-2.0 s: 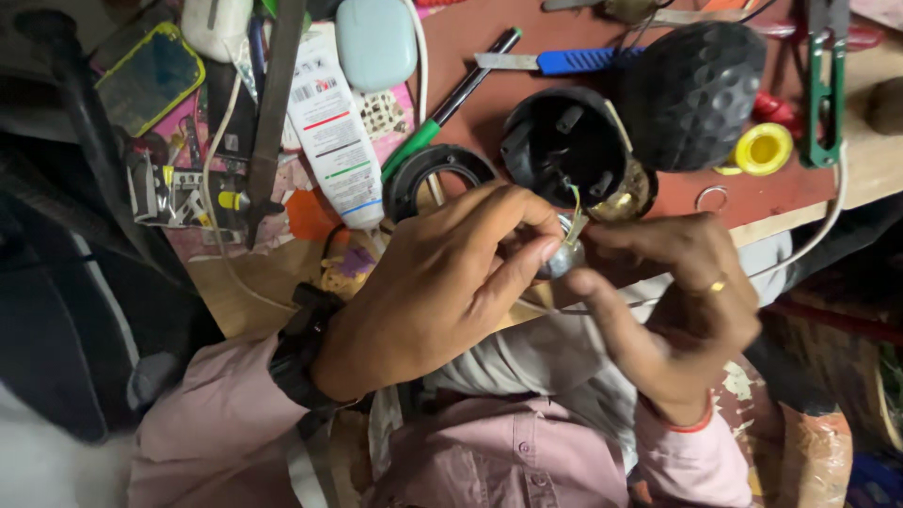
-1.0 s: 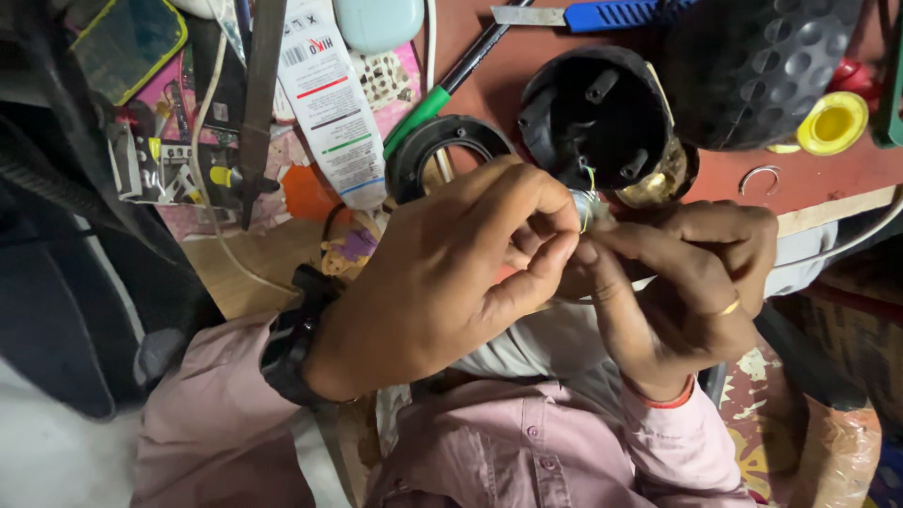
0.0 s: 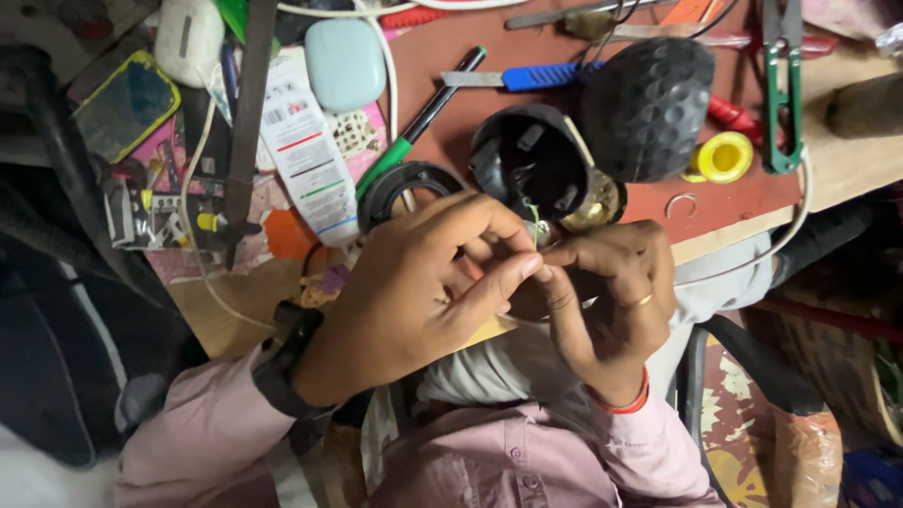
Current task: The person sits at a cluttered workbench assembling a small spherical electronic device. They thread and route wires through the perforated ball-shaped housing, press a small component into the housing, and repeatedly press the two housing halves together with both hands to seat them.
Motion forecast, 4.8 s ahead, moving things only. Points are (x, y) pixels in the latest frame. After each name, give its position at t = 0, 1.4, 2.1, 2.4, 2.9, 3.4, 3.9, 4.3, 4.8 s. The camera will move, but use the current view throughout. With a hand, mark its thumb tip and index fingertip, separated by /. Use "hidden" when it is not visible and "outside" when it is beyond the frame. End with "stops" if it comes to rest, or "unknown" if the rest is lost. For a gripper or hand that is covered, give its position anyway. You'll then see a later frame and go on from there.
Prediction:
small round silver speaker driver: (533, 237) (530, 247) (547, 258) (555, 263) (549, 266) (518, 287) (514, 262) (528, 269) (511, 268)
left hand: (532, 265)/(522, 247) (511, 292)/(516, 248) (504, 275)/(511, 240) (511, 280)/(511, 238) (518, 251)/(519, 220) (523, 269)/(508, 206) (523, 308)/(525, 217) (540, 309)/(550, 230) (546, 312)/(535, 237)
right hand: (538, 258)/(565, 252) (565, 254)/(574, 233) (566, 230)/(572, 216) (577, 239)/(586, 215) (519, 314)/(591, 217) (508, 315)/(558, 239) (514, 304)/(558, 229) (528, 299)/(573, 242) (555, 301)/(589, 256)

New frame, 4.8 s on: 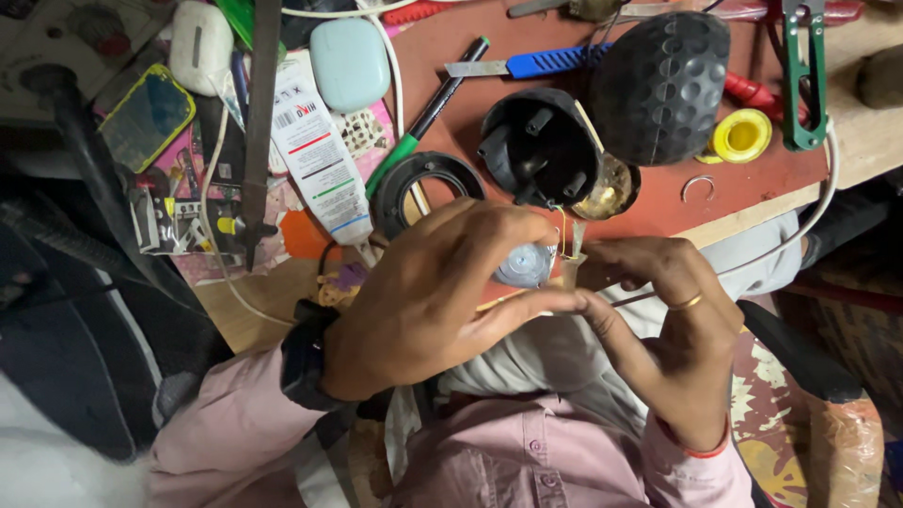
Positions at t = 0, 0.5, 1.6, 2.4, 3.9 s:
small round silver speaker driver: (525, 264) (517, 263) (544, 272) (525, 263) (488, 213)
black plastic ring: (429, 198) (429, 198) (429, 198) (429, 198) (397, 158)
left hand: (562, 306)/(548, 232) (553, 261)/(546, 231) (553, 257)/(561, 242) (552, 256)/(531, 207) (444, 287)/(481, 178)
right hand: (573, 294)/(607, 247) (596, 264)/(614, 262) (629, 241)/(646, 241) (626, 256)/(634, 243) (536, 333)/(540, 321)

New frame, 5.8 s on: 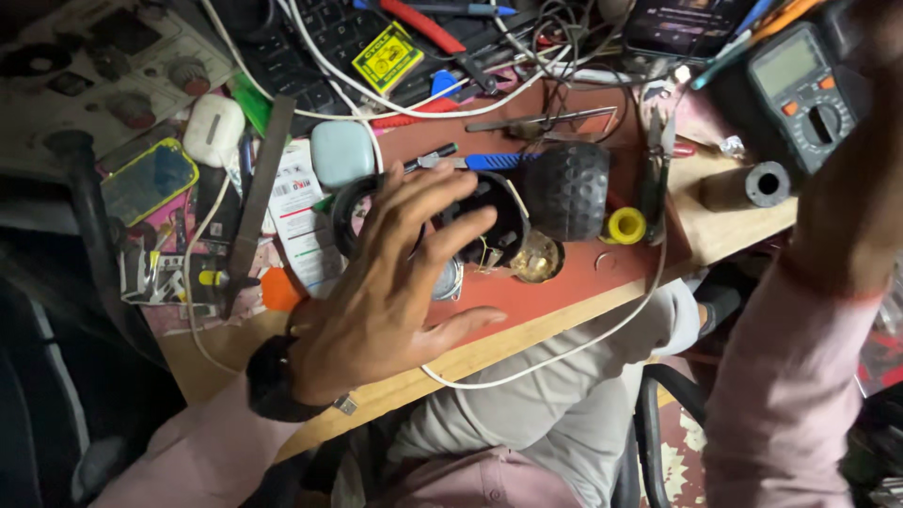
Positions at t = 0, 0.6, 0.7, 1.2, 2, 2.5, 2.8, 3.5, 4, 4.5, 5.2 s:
black housing half with screw posts: (483, 219) (475, 214) (472, 220) (484, 253) (496, 273) (503, 273) (485, 255) (465, 247) (462, 223) stops
black dimpled perforated housing dome: (566, 190) (581, 191) (589, 199) (588, 298) (558, 314) (558, 299) (550, 283) (555, 279) (565, 271) stops
red-handled screwdriver: (606, 192) (606, 192) (606, 192) (606, 192) (606, 192) (606, 192) (606, 192) (606, 192) (606, 192) (606, 192) (750, 322)
left hand: (502, 317)/(490, 210) (494, 256)/(489, 159) (488, 261)/(487, 169) (469, 290)/(524, 227) (477, 302)/(543, 252) (495, 311)/(547, 255) (462, 291)/(532, 225) (462, 296)/(500, 225) (514, 319)/(519, 217) (571, 338)/(557, 248) (557, 332)/(550, 250)

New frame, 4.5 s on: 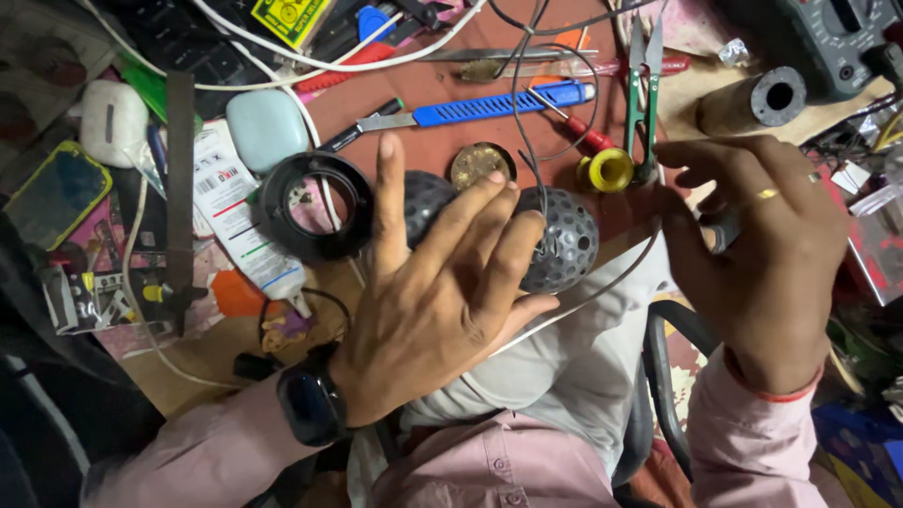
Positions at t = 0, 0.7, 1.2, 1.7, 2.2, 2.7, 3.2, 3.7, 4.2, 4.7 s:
black dimpled perforated housing dome: (555, 240) (548, 236) (541, 229) (538, 232) (539, 237) (535, 240) (535, 236) (536, 224) stops
red-handled screwdriver: (584, 133) (767, 276) (640, 293) (594, 281) (608, 279) (614, 276) (613, 261) (612, 247) (594, 256) (595, 264)
left hand: (558, 309)/(527, 213) (543, 302)/(520, 216) (534, 262)/(516, 211) (514, 242)/(516, 216) (495, 231)/(512, 204) (502, 247)/(507, 196) (506, 233)/(509, 186) (538, 265)/(505, 175) (546, 278)/(500, 187) (540, 281)/(495, 190)
right hand: (663, 193)/(681, 149) (776, 316)/(839, 268) (666, 347)/(700, 301) (630, 338)/(613, 285) (650, 338)/(615, 271) (655, 335)/(635, 269) (649, 327)/(615, 256) (656, 307)/(610, 232) (633, 323)/(576, 247) (656, 348)/(586, 264)

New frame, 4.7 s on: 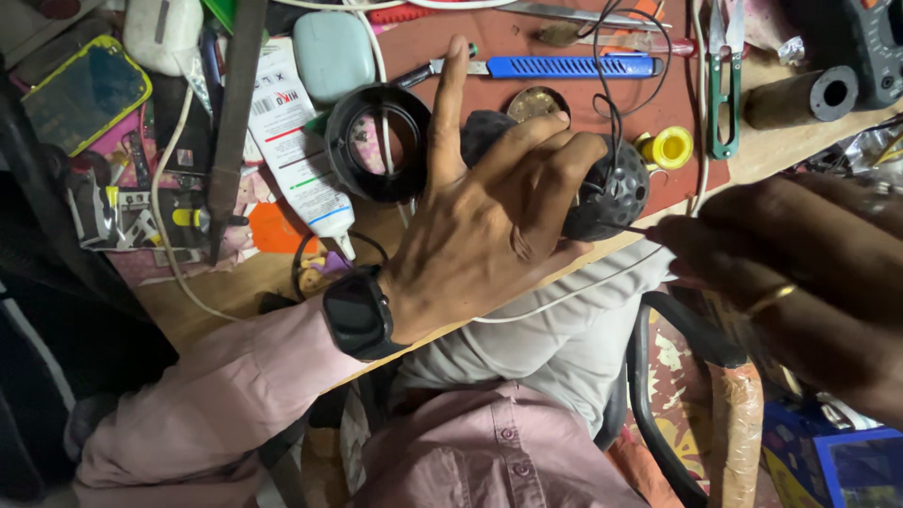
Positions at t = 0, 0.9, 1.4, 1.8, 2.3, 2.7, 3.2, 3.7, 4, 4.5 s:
black dimpled perforated housing dome: (607, 189) (600, 164) (589, 187) (596, 174) (597, 177) (595, 189) (596, 193) (585, 197) (587, 185) (590, 183)
left hand: (602, 243)/(585, 146) (594, 228)/(593, 130) (586, 245)/(571, 88) (594, 225)/(577, 78) (582, 239)/(570, 91) (593, 247)/(589, 67) (603, 218)/(571, 62) (626, 235)/(563, 58) (622, 234)/(561, 70) (618, 226)/(562, 70)
right hand: (708, 314)/(656, 229) (669, 279)/(598, 234) (659, 256)/(633, 208) (676, 253)/(624, 220) (698, 267)/(621, 222) (658, 286)/(623, 195) (685, 197)/(620, 139) (690, 183)/(622, 130) (660, 169)/(624, 119) (671, 188)/(605, 118)

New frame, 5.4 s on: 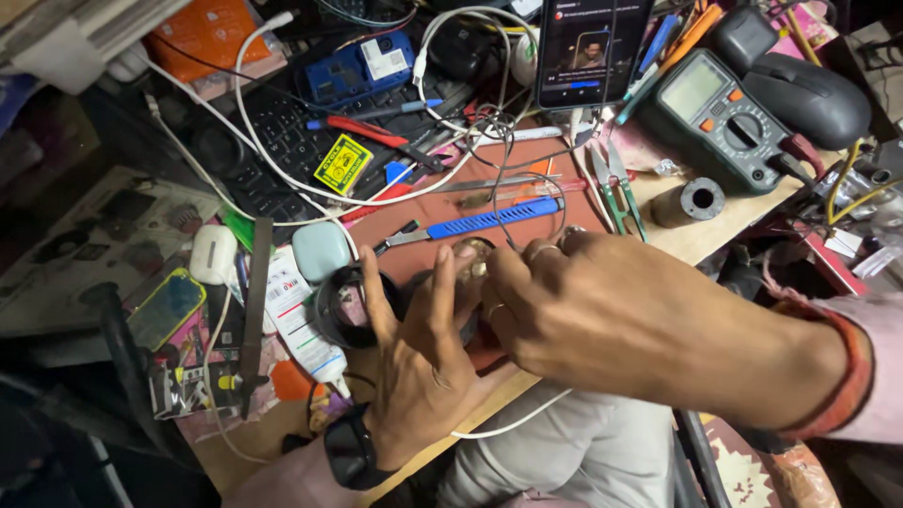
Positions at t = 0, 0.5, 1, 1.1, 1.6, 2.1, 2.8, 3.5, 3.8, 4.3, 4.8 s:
black dimpled perforated housing dome: hidden hidden (483, 320) (490, 322) (517, 309) (526, 299) (523, 296) (518, 301) (515, 302) (521, 309) (523, 316)
left hand: (537, 358)/(442, 255) (551, 359)/(443, 247) (545, 360)/(438, 254) (547, 361)/(435, 250) (540, 358)/(457, 246) (536, 354)/(464, 246) (538, 354)/(463, 243) (545, 349)/(459, 242) (543, 349)/(460, 245) (543, 359)/(479, 246) (561, 358)/(481, 224)
right hand: (563, 329)/(534, 298) (556, 322)/(514, 298) (567, 309)/(520, 287) (590, 304)/(551, 287) (609, 324)/(519, 267) (659, 310)/(567, 256) (632, 304)/(562, 263) (629, 316)/(603, 290) (642, 299)/(579, 275) (637, 309)/(588, 266) (637, 309)/(560, 256)

